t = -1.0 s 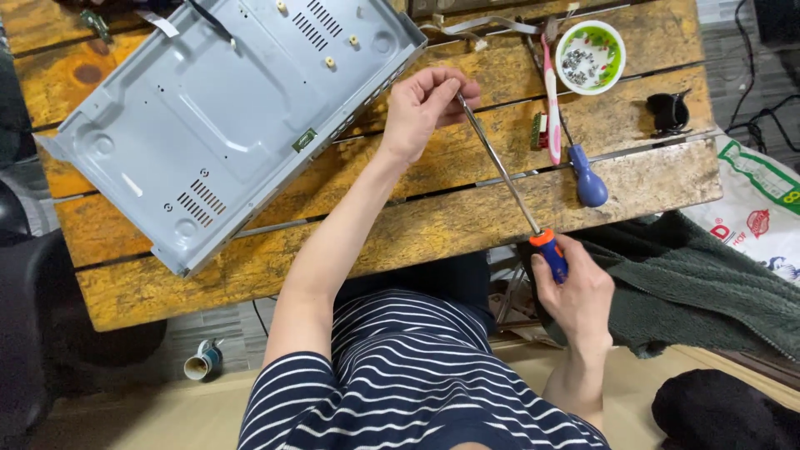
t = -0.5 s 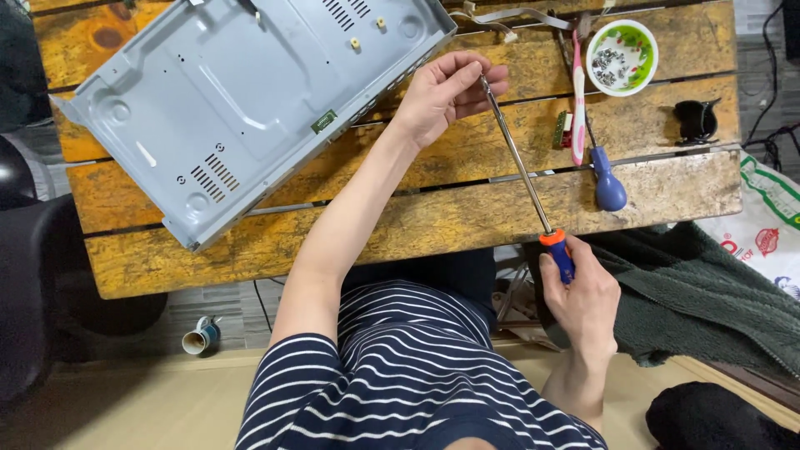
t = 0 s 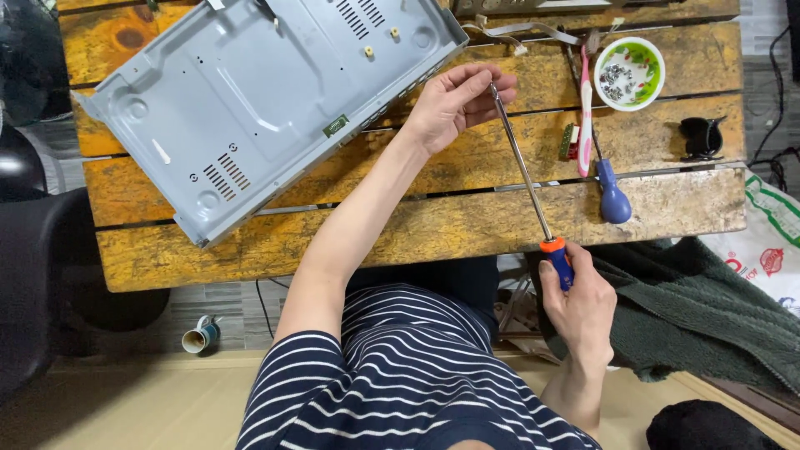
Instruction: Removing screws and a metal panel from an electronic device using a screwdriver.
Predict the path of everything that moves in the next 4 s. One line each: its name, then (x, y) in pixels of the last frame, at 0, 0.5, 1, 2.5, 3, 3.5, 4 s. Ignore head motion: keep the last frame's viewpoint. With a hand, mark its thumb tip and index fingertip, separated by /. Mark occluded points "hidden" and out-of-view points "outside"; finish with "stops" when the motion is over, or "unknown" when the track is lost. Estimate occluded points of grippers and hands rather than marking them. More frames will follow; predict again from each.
long screwdriver with blue and orange handle: (536, 207) (540, 206) (546, 194) (537, 205) (546, 196) (534, 180) (523, 190)
gray metal chassis panel: (269, 98) (269, 98) (269, 98) (267, 94) (272, 92) (264, 80) (258, 88)
left hand: (488, 78)/(499, 69) (490, 75)/(505, 58) (446, 77)/(441, 50) (422, 43)/(434, 32) (307, 174)/(263, 132) (330, 147)/(320, 135) (321, 157)/(313, 162)
right hand: (546, 264)/(564, 246) (547, 264)/(563, 247) (550, 256)/(568, 234) (545, 264)/(561, 243) (555, 256)/(566, 234) (546, 244)/(557, 221) (528, 252)/(541, 230)

